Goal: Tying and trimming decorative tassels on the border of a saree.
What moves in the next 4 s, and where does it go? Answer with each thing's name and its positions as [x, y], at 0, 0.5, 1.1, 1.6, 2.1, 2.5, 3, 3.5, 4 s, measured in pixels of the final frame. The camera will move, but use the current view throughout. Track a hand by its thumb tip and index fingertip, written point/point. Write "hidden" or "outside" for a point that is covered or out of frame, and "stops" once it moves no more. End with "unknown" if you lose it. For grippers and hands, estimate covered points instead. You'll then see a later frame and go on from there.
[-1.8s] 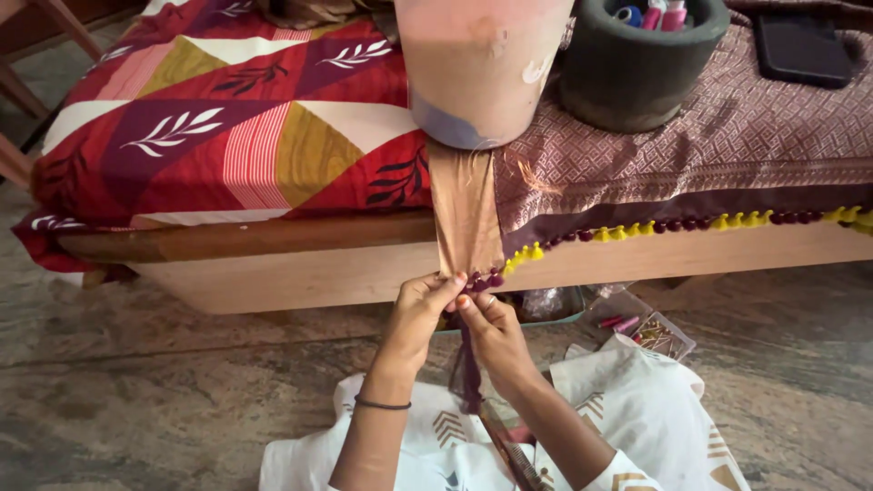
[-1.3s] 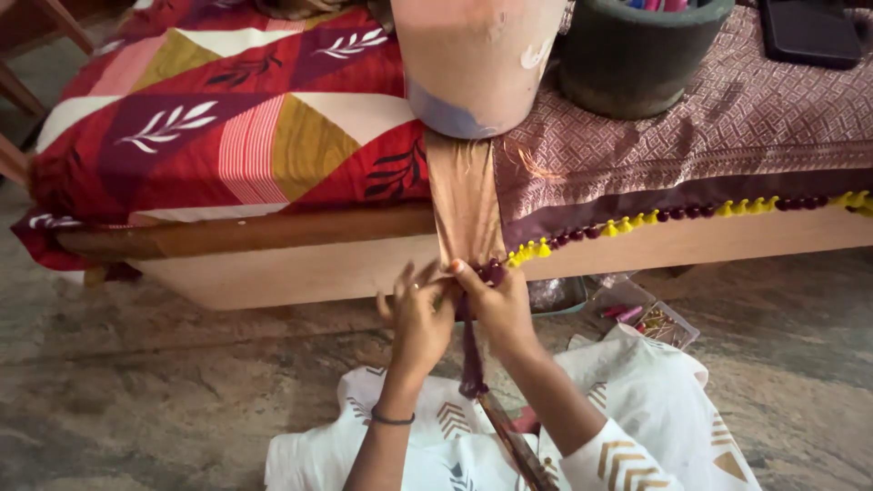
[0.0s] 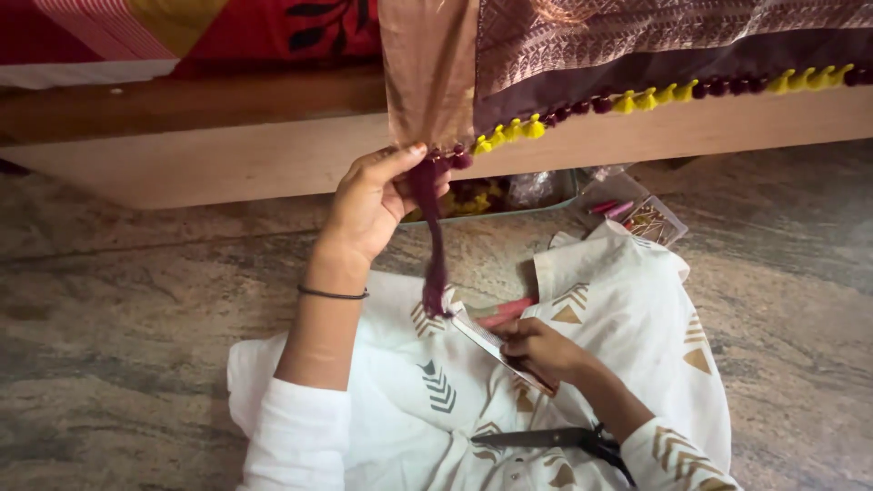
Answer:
maroon tassel thread bundle: [434, 235] [430, 205] [429, 230] [433, 223] [431, 240] [424, 226] [438, 234] [443, 212] [435, 217]
brown comb: [502, 355] [540, 284] [536, 204] [525, 215] [474, 213] [537, 381] stops
left hand: [411, 153]/[431, 158] [412, 145]/[429, 152] [427, 158]/[437, 160] [419, 155]/[433, 160] [420, 158]/[430, 165] [434, 169]/[441, 175] [430, 180]/[441, 153] [438, 164]/[448, 165] [434, 157]/[430, 154]
right hand: [503, 346]/[488, 334] [535, 258]/[524, 267] [481, 177]/[474, 186] [514, 220]/[507, 208] [490, 234]/[460, 206] [498, 319]/[491, 299] [443, 168]/[434, 179] [441, 177]/[432, 177] [530, 143]/[533, 131]

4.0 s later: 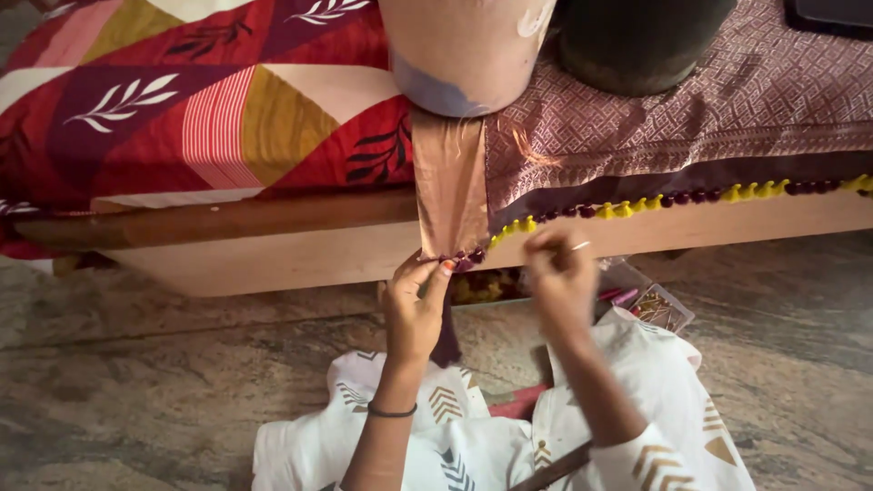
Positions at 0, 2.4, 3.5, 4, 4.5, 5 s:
maroon tassel thread bundle: [447, 319] [442, 323] [439, 324] [440, 342] [444, 347] [454, 336]
left hand: [447, 266]/[444, 262] [433, 271]/[430, 266] [431, 272]/[429, 268] [430, 276]/[428, 274] [440, 284]/[451, 280] [444, 282]/[443, 276]
right hand: [533, 254]/[535, 245] outside [730, 413]/[745, 375] [577, 464]/[594, 463] [459, 277]/[457, 276] [465, 279]/[458, 272]

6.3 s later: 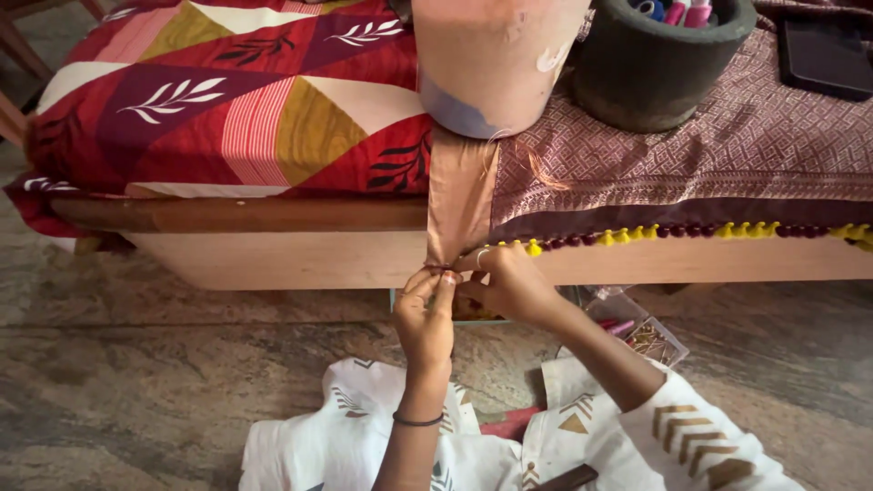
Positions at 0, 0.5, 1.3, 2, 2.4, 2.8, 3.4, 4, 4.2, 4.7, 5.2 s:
maroon tassel thread bundle: hidden [464, 349] hidden hidden [449, 334] [452, 319] [457, 327] [457, 318] [456, 325] [465, 316] [462, 322]
left hand: [449, 276]/[454, 277] [455, 279]/[452, 275] [444, 270]/[449, 270] [442, 277]/[440, 268] [436, 269]/[436, 265] [437, 269]/[441, 268] [446, 272]/[450, 271] [451, 263]/[449, 270] [454, 267]/[452, 272] [462, 277]/[449, 270] [456, 273]/[466, 241]
right hand: [464, 289]/[455, 272] [482, 275]/[464, 268] [448, 276]/[450, 271] [421, 260]/[427, 258] [458, 265]/[450, 257] [460, 280]/[459, 274] [455, 278]/[450, 273] [484, 276]/[476, 260] [469, 256]/[472, 253] [462, 261]/[459, 263] [470, 261]/[468, 262]

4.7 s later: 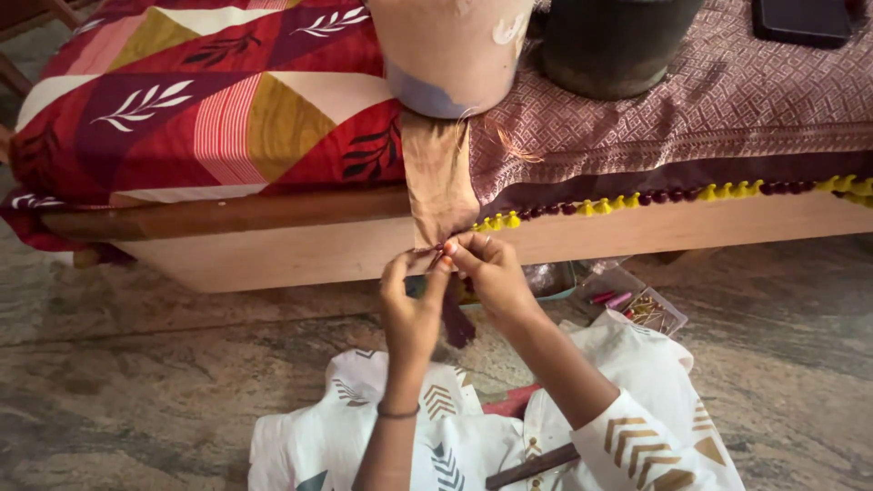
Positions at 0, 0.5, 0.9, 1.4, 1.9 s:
left hand: [447, 264]/[435, 258] [440, 260]/[448, 228] [432, 247]/[431, 243] [435, 255]/[432, 249] [434, 251]/[434, 252]

